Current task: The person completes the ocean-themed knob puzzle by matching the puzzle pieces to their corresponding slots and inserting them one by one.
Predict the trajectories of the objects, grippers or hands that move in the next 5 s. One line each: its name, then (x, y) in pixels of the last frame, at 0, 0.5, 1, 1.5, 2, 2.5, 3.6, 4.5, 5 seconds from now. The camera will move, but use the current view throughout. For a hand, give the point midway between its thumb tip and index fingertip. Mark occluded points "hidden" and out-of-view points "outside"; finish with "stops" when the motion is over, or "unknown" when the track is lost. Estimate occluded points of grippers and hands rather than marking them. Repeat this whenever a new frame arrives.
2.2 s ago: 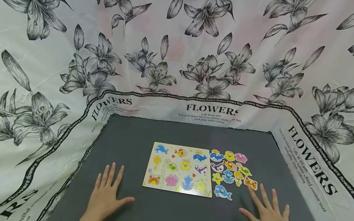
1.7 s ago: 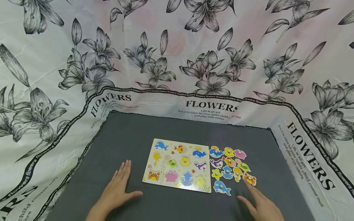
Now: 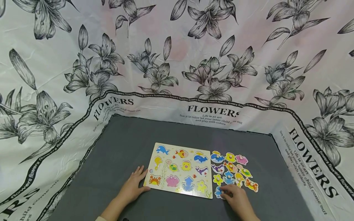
light blue shark puzzle piece: (220, 192) (221, 191) (219, 180) (209, 171) (199, 165) (192, 160) (177, 151) (161, 149) (160, 148)
right hand: (222, 191) (224, 190) (222, 179) (212, 171) (203, 165) (195, 160) (180, 150) (166, 148) (163, 146)

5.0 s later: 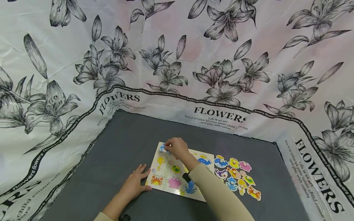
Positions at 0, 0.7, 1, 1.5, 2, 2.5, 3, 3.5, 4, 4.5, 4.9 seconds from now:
right hand: (167, 147) (166, 148) (166, 148) (167, 146) (172, 146) (179, 146) (189, 148) (202, 151) (212, 153) (221, 157) (230, 159)

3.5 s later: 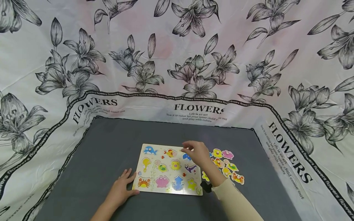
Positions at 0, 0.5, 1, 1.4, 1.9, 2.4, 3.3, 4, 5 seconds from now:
orange and yellow fish puzzle piece: (218, 163) hidden hidden hidden hidden (218, 162) (217, 162) (214, 154) (195, 146)
right hand: (184, 147) (193, 147) (202, 150) (212, 151) (217, 156) (219, 159) (219, 161) (214, 153) (197, 145)

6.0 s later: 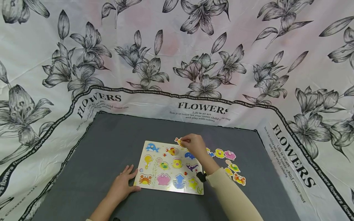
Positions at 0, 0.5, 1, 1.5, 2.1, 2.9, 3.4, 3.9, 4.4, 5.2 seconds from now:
orange and yellow fish puzzle piece: (181, 142) (174, 146) (173, 149) stops
right hand: (183, 141) (176, 144) (174, 147) (174, 149) (174, 149) (176, 147) (182, 142) (193, 141) (202, 142) (209, 150)

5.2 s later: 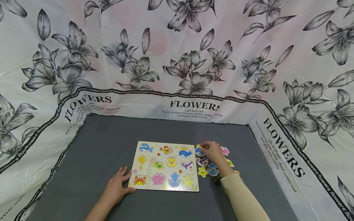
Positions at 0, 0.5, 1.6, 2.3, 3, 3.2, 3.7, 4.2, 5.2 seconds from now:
dark blue whale puzzle piece: (200, 151) (200, 151) (196, 147) (186, 149) (183, 152) (182, 153) (183, 152) (182, 152) (185, 154)
right hand: (203, 148) (203, 149) (199, 145) (189, 147) (186, 151) (186, 151) (186, 151) (186, 152) (202, 145)

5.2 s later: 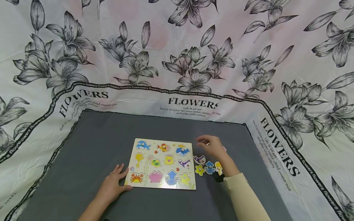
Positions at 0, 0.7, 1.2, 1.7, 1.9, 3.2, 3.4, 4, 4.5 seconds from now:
yellow seahorse puzzle piece: (219, 168) (219, 168) (219, 168) (218, 166) (218, 167) (203, 152) (197, 150) (178, 145) (166, 146)
right hand: (200, 142) (218, 149) (219, 159) (220, 166) (220, 167) (203, 153) (198, 151) (179, 146) (166, 147)

